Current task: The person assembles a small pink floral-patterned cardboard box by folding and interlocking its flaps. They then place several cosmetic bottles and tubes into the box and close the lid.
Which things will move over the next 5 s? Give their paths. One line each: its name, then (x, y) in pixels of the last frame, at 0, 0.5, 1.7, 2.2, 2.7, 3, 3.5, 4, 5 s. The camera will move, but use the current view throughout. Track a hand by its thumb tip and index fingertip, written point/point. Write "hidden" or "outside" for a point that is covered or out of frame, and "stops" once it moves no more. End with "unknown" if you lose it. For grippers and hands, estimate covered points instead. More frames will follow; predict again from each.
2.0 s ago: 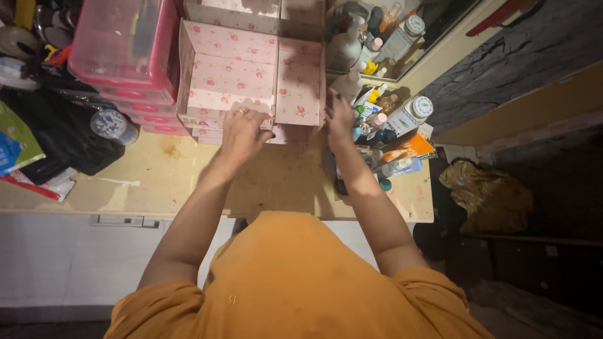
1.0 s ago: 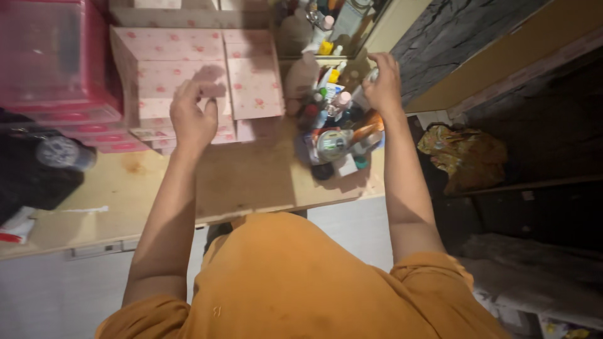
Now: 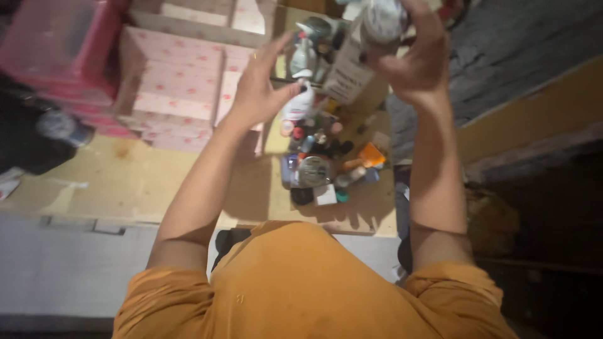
Prickly Heat powder tin: (363, 55) (172, 54) (189, 73) stops
white pump lotion bottle: (298, 104) hidden (292, 86) (296, 43) (214, 38) (165, 35) (141, 53) (133, 63) (139, 66)
left hand: (300, 88)/(287, 36) (175, 89)/(164, 34) (155, 94)/(155, 58) (148, 72)/(147, 47) (149, 53)/(141, 15) (147, 67)/(136, 33) (132, 83)/(118, 67) (128, 96)/(107, 86) (136, 108)/(133, 107)
right hand: (371, 47)/(385, 7) (165, 60)/(160, 1) (305, 65)/(300, 56) (316, 10)/(307, 2) unknown

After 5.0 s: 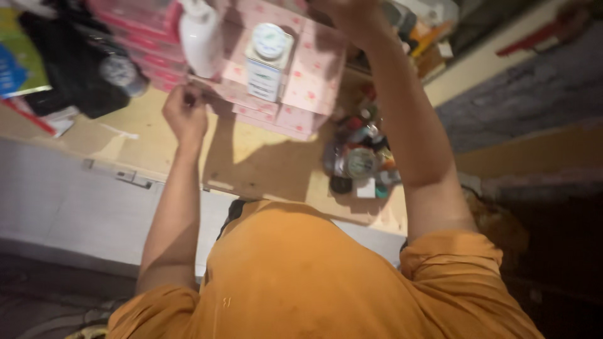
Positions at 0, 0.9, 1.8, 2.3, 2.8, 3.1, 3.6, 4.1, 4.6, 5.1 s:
silver metal bangles: (362, 162) (353, 140) (245, 106) (254, 106) stops
small orange and white box: hidden hidden (352, 147) (361, 141) (363, 140) (363, 144) (257, 135) (210, 100) (203, 92) hidden
small white packet: hidden hidden (351, 159) (351, 159) (351, 159) (351, 159) (350, 160) (349, 161) (348, 162) (339, 156)
left hand: (200, 93)/(198, 92) (351, 146)/(349, 138) (244, 101)/(236, 104) (328, 151)/(328, 150) (361, 149)/(356, 127) (361, 151)/(359, 135) (258, 147)/(243, 139) (220, 102)/(198, 98) (219, 89)/(201, 91) (292, 143)/(292, 136)
right hand: (313, 5)/(318, 0) (351, 161)/(362, 122) (356, 159)/(358, 139) (359, 168)/(365, 136) (370, 152)/(373, 137) (369, 154)/(373, 135) (316, 158)/(310, 143) (325, 151)/(319, 144) (350, 149)/(348, 141) (351, 153)/(348, 143)

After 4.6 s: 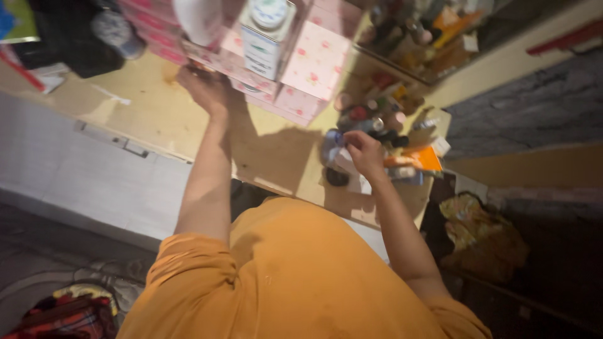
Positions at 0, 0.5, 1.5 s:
small white packet: (345, 158) (337, 150) (221, 83)
left hand: (215, 65)/(195, 65) (287, 132)/(289, 124) (215, 83)/(215, 87)
right hand: (348, 146)/(347, 137) (349, 150)/(347, 139) (340, 149)/(336, 142)

